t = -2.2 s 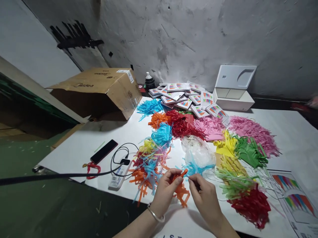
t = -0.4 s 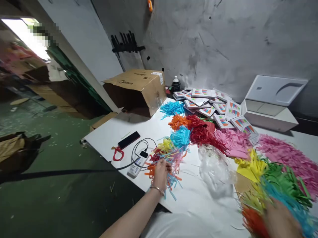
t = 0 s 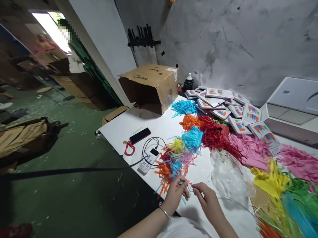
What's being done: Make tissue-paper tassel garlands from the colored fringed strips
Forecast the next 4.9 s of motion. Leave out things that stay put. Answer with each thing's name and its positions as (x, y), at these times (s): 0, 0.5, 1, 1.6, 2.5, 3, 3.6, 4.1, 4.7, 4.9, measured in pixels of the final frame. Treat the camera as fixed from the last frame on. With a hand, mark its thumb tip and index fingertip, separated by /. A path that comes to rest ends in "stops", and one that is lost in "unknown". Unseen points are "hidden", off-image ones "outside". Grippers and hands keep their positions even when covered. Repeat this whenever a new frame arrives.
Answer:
white garland string: (226, 199) (221, 196) (224, 193) (228, 196) (228, 198) (233, 200) (245, 207) (246, 211) (281, 221) (281, 222)
light green paper tassel: hidden hidden (185, 148) (185, 148) (185, 148) (185, 148) (185, 148) (187, 150) (216, 189) (216, 190)
yellow paper tassel: (176, 147) (176, 147) (191, 169) (189, 171) (189, 171) (195, 172) (203, 183) (218, 193) stops
bundle of blue fringed strips: (192, 138) (192, 138) (192, 138) (193, 141) (189, 130) stops
left hand: (189, 182)/(188, 185) (180, 164)/(181, 165) (192, 182)/(196, 183) (190, 146)/(187, 136) (182, 152)/(183, 151) (192, 173)/(196, 168) (193, 187)/(199, 188) (188, 147)/(188, 147) (207, 192)/(213, 197) (193, 198)/(196, 199)
right hand: (194, 189)/(190, 188) (187, 177)/(187, 185) (194, 173)/(192, 179) (194, 173)/(192, 180) (193, 180)/(191, 185) (199, 184)/(197, 190) (210, 184)/(205, 186) (216, 202)/(212, 207) (235, 191)/(227, 190) (243, 196)/(235, 194)

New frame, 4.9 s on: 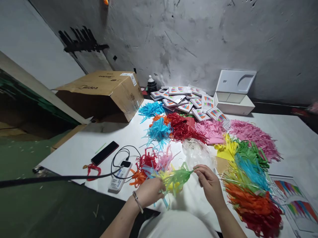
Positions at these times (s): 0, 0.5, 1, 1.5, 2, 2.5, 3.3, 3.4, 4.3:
white garland string: (222, 178) (219, 178) (219, 182) (221, 182) (219, 184) (210, 178) (215, 185) (216, 185) (216, 180)
light green paper tassel: (179, 177) (184, 190) (186, 189) (189, 183) (187, 195) (190, 194) (185, 173) stops
yellow paper tassel: (171, 183) (171, 183) (171, 183) (171, 183) (171, 183) (175, 182) (180, 169) (182, 171) (182, 192)
left hand: (166, 192)/(168, 192) (188, 178)/(189, 182) (189, 178)/(189, 182) (191, 182)/(191, 186) (179, 172)/(180, 176) (180, 185)/(181, 179) (182, 174)/(182, 173) (183, 175)/(183, 174) (187, 180)/(188, 185)
right hand: (198, 171)/(194, 173) (198, 180)/(194, 180) (196, 182)/(191, 182) (193, 179)/(191, 176) (201, 189)/(201, 194) (190, 184)/(192, 192) (190, 188)/(185, 185) (188, 190)/(183, 186) (197, 179)/(194, 181)

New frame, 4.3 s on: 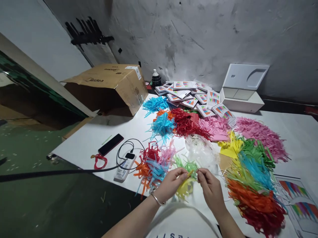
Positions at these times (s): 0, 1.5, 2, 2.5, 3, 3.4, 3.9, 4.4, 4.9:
white garland string: (219, 176) (220, 177) (220, 177) (221, 178) (220, 181) (192, 176) (204, 177) (209, 173) (216, 180)
light green paper tassel: (188, 167) (188, 167) (188, 167) (188, 167) (188, 167) (188, 171) (224, 175) stops
yellow paper tassel: (185, 185) (187, 185) (186, 185) (188, 182) (188, 182) (189, 190) (196, 164) stops
pink paper tassel: (168, 154) (168, 154) (168, 154) (168, 154) (168, 154) (168, 154) (168, 154) (171, 155) (177, 156)
left hand: (189, 174)/(190, 179) (188, 172)/(187, 172) (188, 172)/(187, 172) (190, 178)/(189, 178) (192, 181)/(193, 181) (179, 166)/(179, 171) (187, 173)/(187, 178) (171, 149)/(169, 151) (176, 160)/(174, 159)
right hand: (200, 174)/(196, 175) (196, 179)/(197, 187) (197, 178)/(198, 186) (194, 178)/(195, 185) (195, 177)/(192, 179) (199, 182)/(199, 187) (188, 179)/(186, 183) (187, 176)/(186, 183) (191, 169)/(186, 171)

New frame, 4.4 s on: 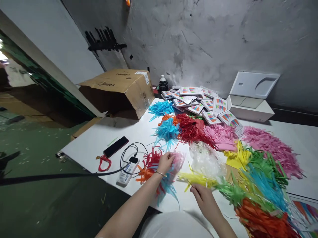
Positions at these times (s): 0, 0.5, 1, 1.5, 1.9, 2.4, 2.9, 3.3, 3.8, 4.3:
white garland string: (216, 186) (225, 195) (225, 196) (224, 197) (224, 198) (224, 199) (225, 200) (225, 200) (225, 200) (184, 170)
yellow paper tassel: (199, 179) (199, 179) (199, 179) (199, 179) (199, 179) (199, 179) (199, 179) (199, 179) (199, 179) (211, 182)
pink paper tassel: (175, 162) (183, 164) (183, 170) (189, 181) (185, 191) (187, 192) (191, 189) (191, 188) (190, 189) (212, 193)
red paper tassel: (153, 159) (153, 159) (153, 159) (153, 159) (153, 159) (153, 159) (153, 159) (153, 159) (153, 159) (161, 159)
left hand: (176, 156)/(173, 158) (181, 168)/(179, 167) (186, 176)/(184, 176) (189, 184)/(192, 179) (189, 179)/(189, 175) (191, 182)/(192, 180) (194, 188)/(194, 191) (190, 187)/(194, 186) (194, 186)/(195, 187) (164, 158)/(164, 159)
right hand: (192, 187)/(191, 195) (197, 181)/(192, 181) (195, 181)/(191, 183) (196, 183)/(194, 189) (199, 186)/(198, 197) (199, 187)/(202, 200) (196, 187)/(194, 196) (198, 187)/(196, 176) (196, 189)/(195, 194) (229, 196)/(226, 196)

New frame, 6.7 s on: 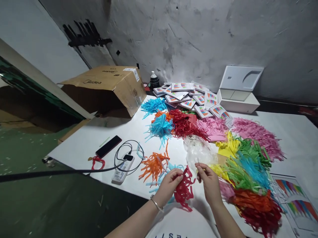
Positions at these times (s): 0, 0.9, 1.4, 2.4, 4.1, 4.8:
white garland string: (200, 165) (196, 173) (196, 173) (194, 174) (197, 166) (196, 171)
red paper tassel: (184, 188) (181, 188) (180, 185) (182, 184) (202, 172) (202, 172)
light blue paper tassel: (168, 177) (168, 177) (168, 177) (168, 177) (183, 183) (182, 179)
left hand: (184, 175)/(185, 178) (182, 171)/(183, 172) (182, 170)/(183, 171) (185, 178)/(189, 182) (183, 179)/(181, 181) (181, 175)/(179, 173)
right hand: (199, 167)/(195, 167) (190, 176)/(186, 175) (190, 175)/(186, 175) (189, 175)/(188, 174) (196, 171)/(193, 172) (196, 175)/(193, 179)

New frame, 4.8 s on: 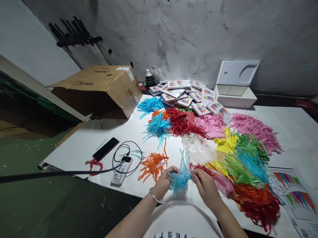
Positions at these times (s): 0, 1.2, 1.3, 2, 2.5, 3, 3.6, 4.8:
white garland string: (194, 170) (194, 172) (191, 172) (191, 175) (191, 176) (190, 177) stops
light blue paper tassel: (180, 179) (183, 186) (182, 183) (182, 187) (183, 189) (177, 177) (178, 179) (180, 183)
left hand: (179, 174)/(177, 172) (184, 174)/(184, 178) (184, 173)/(183, 176) (184, 173)/(186, 177) (184, 172)/(186, 178) (184, 176)/(181, 180) (184, 178)/(182, 183) (186, 177)/(186, 176)
right hand: (194, 174)/(191, 178) (197, 175)/(197, 183) (194, 178)/(196, 188) (193, 179)/(197, 189) (192, 180)/(195, 190) (193, 181)/(196, 191) (192, 181)/(194, 191) (188, 178)/(186, 182)

